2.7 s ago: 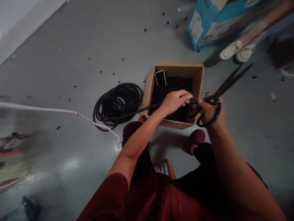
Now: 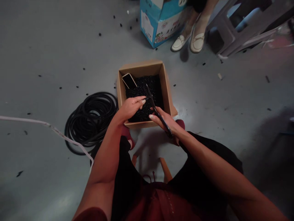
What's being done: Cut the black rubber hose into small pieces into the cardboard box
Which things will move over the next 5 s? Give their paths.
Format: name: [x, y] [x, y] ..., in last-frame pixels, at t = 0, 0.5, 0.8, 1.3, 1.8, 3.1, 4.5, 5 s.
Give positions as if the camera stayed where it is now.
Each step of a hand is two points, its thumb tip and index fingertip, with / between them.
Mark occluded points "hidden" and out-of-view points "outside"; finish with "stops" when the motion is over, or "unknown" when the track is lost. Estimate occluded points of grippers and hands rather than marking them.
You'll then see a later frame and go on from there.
left hand: [144, 101]/[147, 98] [145, 101]/[148, 99] [146, 102]/[148, 100] [145, 104]/[145, 109] [144, 104]/[143, 110] [143, 104]/[146, 101] stops

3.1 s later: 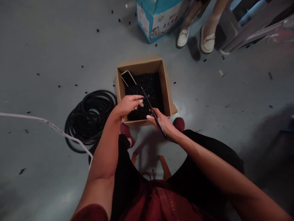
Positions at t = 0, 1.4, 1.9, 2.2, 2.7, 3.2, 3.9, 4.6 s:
left hand: [141, 102]/[145, 99] [143, 103]/[146, 100] [144, 103]/[146, 100] [143, 103]/[146, 101] [142, 105]/[142, 110] [137, 102]/[141, 96] [140, 99]/[142, 96] [142, 101]/[145, 99]

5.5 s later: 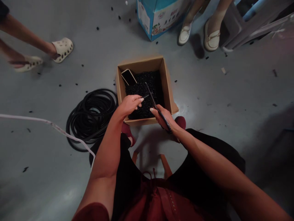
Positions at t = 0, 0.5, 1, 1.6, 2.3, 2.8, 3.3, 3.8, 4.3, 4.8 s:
left hand: [143, 100]/[141, 107] [141, 99]/[139, 106] [139, 95]/[141, 96] [141, 96]/[142, 102] [142, 100]/[144, 103] [142, 101]/[142, 99] [140, 101]/[142, 103] [140, 104]/[140, 107] [138, 104]/[140, 106] [138, 98]/[140, 97]
right hand: [150, 109]/[155, 114] [150, 110]/[156, 115] [150, 109]/[152, 114] [149, 112]/[149, 114] [149, 113]/[151, 115] [151, 108]/[154, 113] [149, 110]/[155, 114] [150, 114]/[153, 116] unknown

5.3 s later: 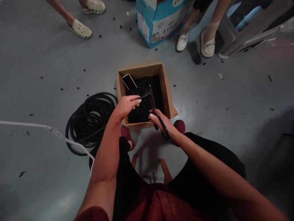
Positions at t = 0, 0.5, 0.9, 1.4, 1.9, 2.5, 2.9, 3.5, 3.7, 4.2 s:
left hand: [141, 100]/[142, 98] [143, 103]/[143, 101] [142, 102]/[143, 101] [143, 104]/[144, 102] [143, 105]/[144, 103] [143, 106]/[143, 110] [143, 110]/[142, 115] [141, 109]/[141, 112] [141, 103]/[142, 104] [143, 101]/[145, 99]
right hand: [149, 115]/[149, 113] [149, 115]/[148, 113] [149, 115]/[148, 113] [148, 117]/[149, 112] [150, 114]/[150, 114] [150, 116]/[154, 119] unknown

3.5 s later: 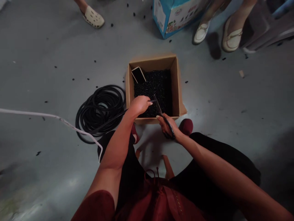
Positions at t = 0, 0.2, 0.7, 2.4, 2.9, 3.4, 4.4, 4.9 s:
left hand: [150, 103]/[150, 106] [151, 96]/[152, 98] [154, 94]/[155, 93] [151, 102]/[152, 100] [147, 99]/[148, 98] [148, 94]/[149, 96] [152, 95]/[152, 95] [153, 96]/[153, 97]

